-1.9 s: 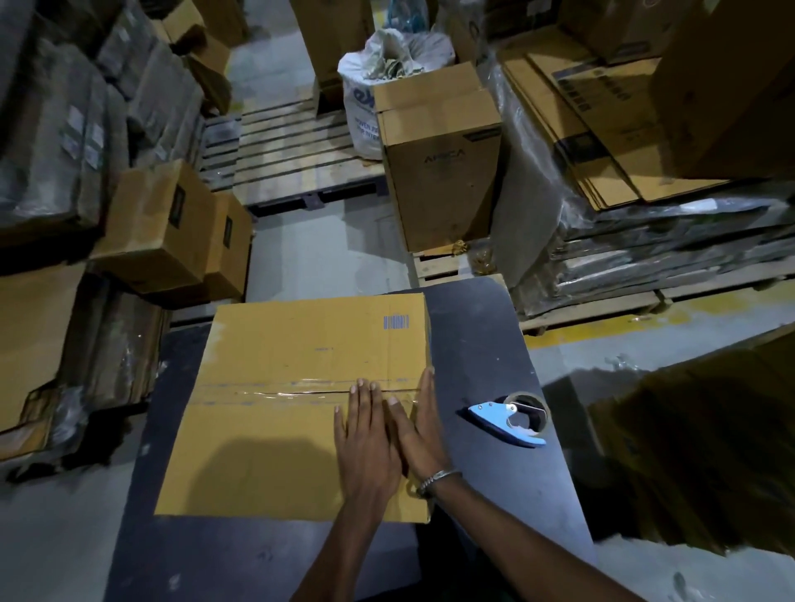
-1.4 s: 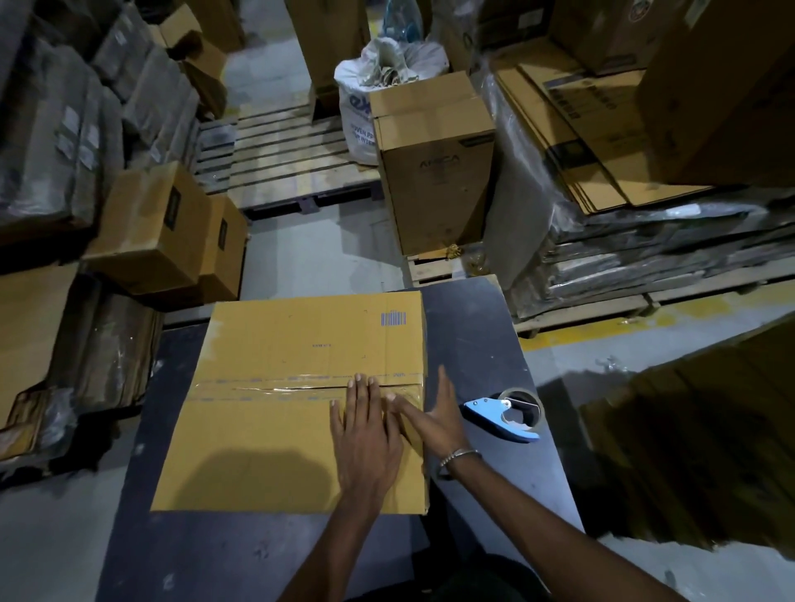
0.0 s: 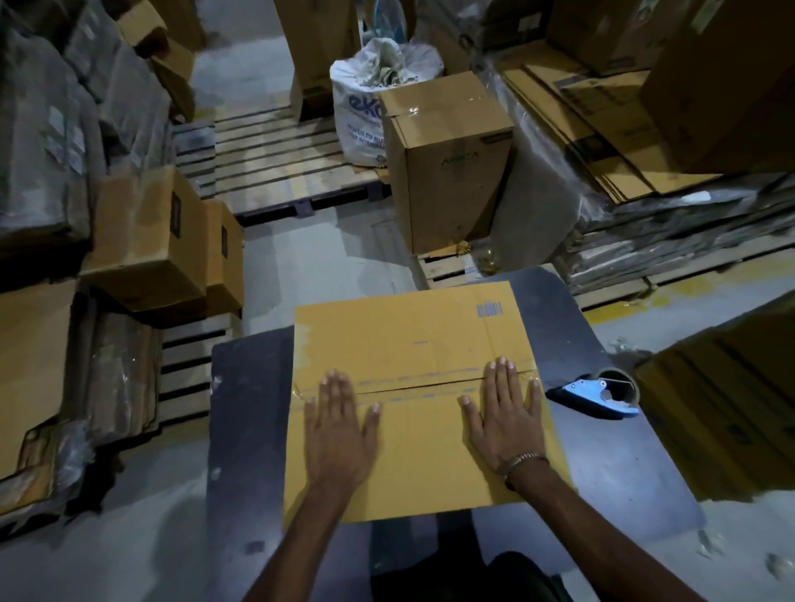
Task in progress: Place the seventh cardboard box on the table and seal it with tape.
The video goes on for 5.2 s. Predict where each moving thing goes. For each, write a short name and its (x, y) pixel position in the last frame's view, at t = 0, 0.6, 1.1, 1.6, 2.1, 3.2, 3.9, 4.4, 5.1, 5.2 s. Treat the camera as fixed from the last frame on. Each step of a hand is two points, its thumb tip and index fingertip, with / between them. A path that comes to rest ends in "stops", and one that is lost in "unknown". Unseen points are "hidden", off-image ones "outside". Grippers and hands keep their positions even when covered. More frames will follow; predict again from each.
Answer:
yellow-brown cardboard box: (416, 391) (418, 401) (414, 442) (422, 434) (422, 428) (431, 418) (429, 425) stops
blue tape dispenser: (599, 395) (599, 395) (599, 395) (593, 393) (590, 364) (484, 296) (467, 296) (467, 297) (486, 317) (484, 315)
left hand: (372, 407)/(337, 379) (307, 430)/(288, 409) (501, 357)/(497, 340) (510, 362)/(498, 338) (523, 344)/(516, 328) (452, 266)/(449, 269) (441, 280)/(434, 282) (447, 303)/(446, 283) (439, 295)/(436, 287) (447, 278)/(440, 290)
right hand: (470, 399)/(497, 369) (478, 373)/(515, 342) (491, 398)/(498, 352) (590, 422)/(604, 404) (589, 386)/(603, 385) (483, 288)/(485, 308) (460, 278)/(472, 295) (463, 279)/(474, 293) (487, 304)/(496, 318) (486, 301)/(496, 317)

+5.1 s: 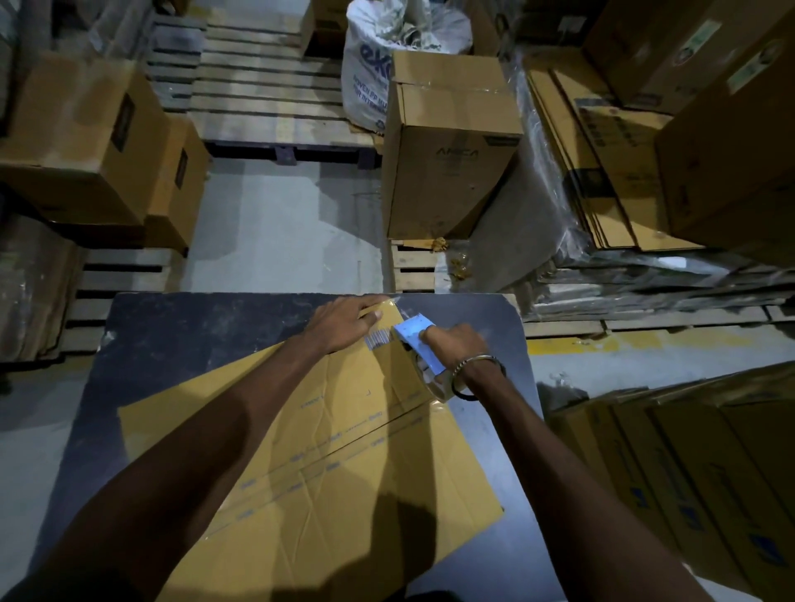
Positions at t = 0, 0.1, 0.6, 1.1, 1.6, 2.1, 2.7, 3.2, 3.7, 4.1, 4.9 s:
yellow-brown cardboard box: (325, 453) (327, 450) (323, 453) (321, 460) (317, 464) (305, 448) (301, 463) (296, 467) (297, 466) (305, 476) (312, 478)
blue tape dispenser: (422, 348) (421, 346) (426, 350) (444, 384) (462, 417) (467, 435) (490, 485) (498, 506) (523, 558) (525, 565) outside
left hand: (381, 307)/(383, 295) (394, 292)/(386, 300) (411, 309)/(386, 299) (420, 315)/(389, 277) (427, 327)/(403, 288) (454, 351)/(419, 312) (464, 379)/(422, 339) (459, 379)/(420, 340) (459, 379)/(419, 340) (483, 421)/(436, 379) (489, 426)/(442, 381)
right hand: (427, 334)/(432, 351) (425, 332)/(432, 351) (428, 339)/(430, 352) (447, 370)/(454, 386) (459, 407)/(463, 418) (466, 418)/(473, 428) (488, 454)/(497, 463) (496, 475)/(505, 477) (520, 528)/(522, 535) (526, 539)/(527, 540) (552, 591)/outside

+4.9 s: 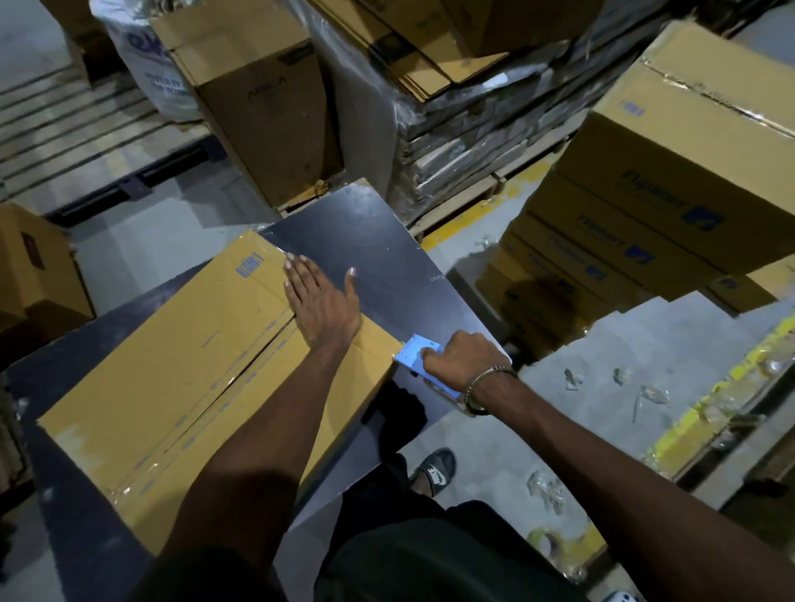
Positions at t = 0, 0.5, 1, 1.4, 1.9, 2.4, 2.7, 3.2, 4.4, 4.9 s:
blue tape dispenser: (425, 362) (429, 369) (468, 377) (451, 340) (458, 344) stops
left hand: (351, 273)/(301, 263) (350, 271)/(301, 263) (348, 270)/(301, 262) (342, 271)/(301, 263) (340, 272)/(301, 263) (347, 290)/(313, 270) (353, 315)/(320, 284) (342, 312)/(319, 284) (284, 322)/(259, 305) (250, 325)/(212, 328)
right hand: (428, 346)/(449, 357) (437, 360)/(460, 364) (471, 372)/(489, 388) (450, 350)/(463, 349) (460, 361)/(473, 346) (401, 330)/(436, 328) (420, 315)/(393, 327) (375, 336)/(379, 329) (283, 278)/(306, 267) (259, 256)/(282, 256)

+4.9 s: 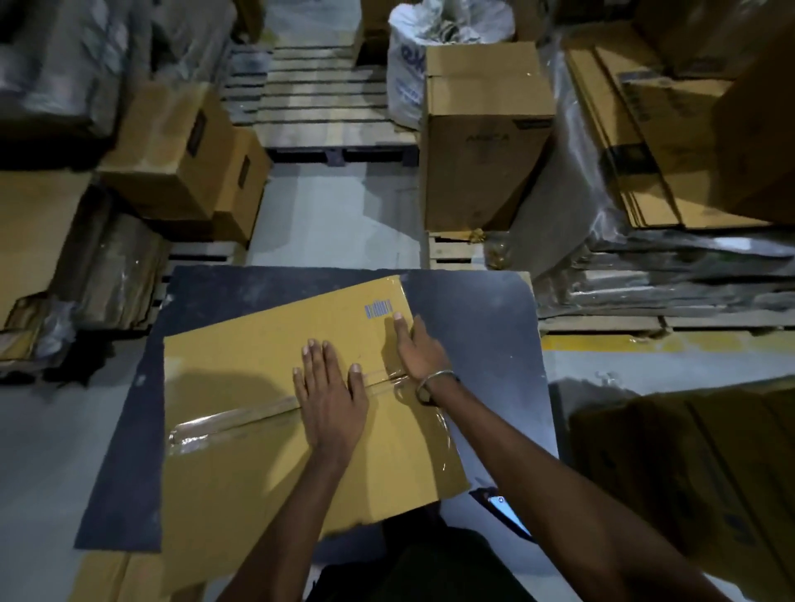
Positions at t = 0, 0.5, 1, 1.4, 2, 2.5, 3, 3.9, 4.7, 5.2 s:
yellow-brown cardboard box: (304, 416) (305, 413) (306, 413) (309, 413) (307, 412) (322, 395) (372, 355) (366, 356) (390, 352) (390, 352)
blue tape dispenser: (507, 511) (507, 511) (507, 511) (507, 511) (507, 511) (507, 511) (507, 511) (524, 511) (355, 433) (251, 413)
left hand: (352, 368)/(322, 348) (357, 369)/(323, 346) (357, 369)/(322, 345) (356, 369)/(323, 346) (366, 387)/(330, 352) (236, 446)/(189, 432) (337, 432)/(295, 400) (437, 457)/(431, 405) (311, 411)/(330, 408) (230, 373)/(237, 369)
right hand: (397, 315)/(414, 316) (381, 283)/(406, 293) (371, 280)/(390, 280) (370, 293)/(407, 284) (403, 384)/(434, 365) (408, 355)/(451, 336) (428, 378)/(455, 350) (524, 549)/(532, 542) (352, 465)/(388, 464) (242, 414)/(251, 419)

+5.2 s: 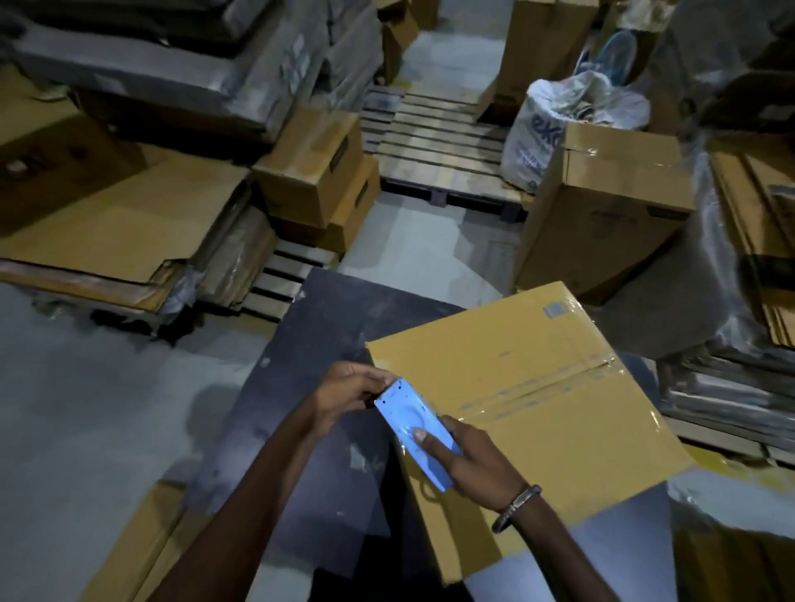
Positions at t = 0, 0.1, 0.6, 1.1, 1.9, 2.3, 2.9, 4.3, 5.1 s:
yellow-brown cardboard box: (528, 403) (528, 403) (528, 403) (528, 403) (518, 404) (513, 410) (520, 405) (518, 400) (511, 399)
blue tape dispenser: (416, 431) (393, 415) (371, 371) (366, 366) (375, 382) (382, 406) (383, 406) (414, 494) (425, 532)
left hand: (388, 385)/(395, 383) (372, 371)/(379, 370) (365, 335)/(369, 330) (371, 337)/(369, 335) (376, 334)/(378, 336) (380, 333)/(375, 342) (417, 318)/(390, 344) (431, 347)/(403, 314) (450, 386)/(427, 343)
right hand: (417, 431)/(416, 436) (391, 412)/(392, 429) (365, 355)/(375, 389) (358, 352)/(369, 387) (373, 364)/(390, 389) (385, 392)/(397, 417) (382, 391)/(396, 419) (421, 479)/(436, 496) (436, 522)/(446, 541)

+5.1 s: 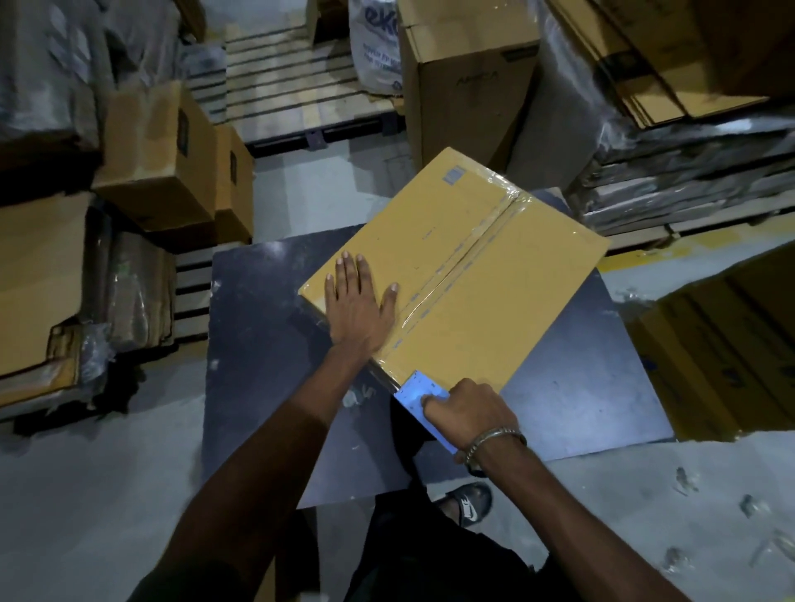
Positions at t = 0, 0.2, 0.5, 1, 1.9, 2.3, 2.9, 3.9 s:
yellow-brown cardboard box: (453, 273) (455, 274) (456, 277) (460, 281) (455, 289) stops
blue tape dispenser: (425, 408) (426, 409) (448, 429) (459, 440) (488, 469) (494, 474) (506, 486) (496, 472)
left hand: (393, 285)/(355, 259) (431, 313)/(398, 274) (428, 310)/(397, 272) (455, 333)/(427, 290) (470, 344)/(445, 303) stops
right hand: (428, 393)/(446, 407) (433, 394)/(449, 400) (451, 416)/(466, 434) (468, 427)/(485, 451) (494, 454)/(515, 472) (499, 458)/(519, 473) (508, 471)/(535, 500) (494, 459)/(529, 485)

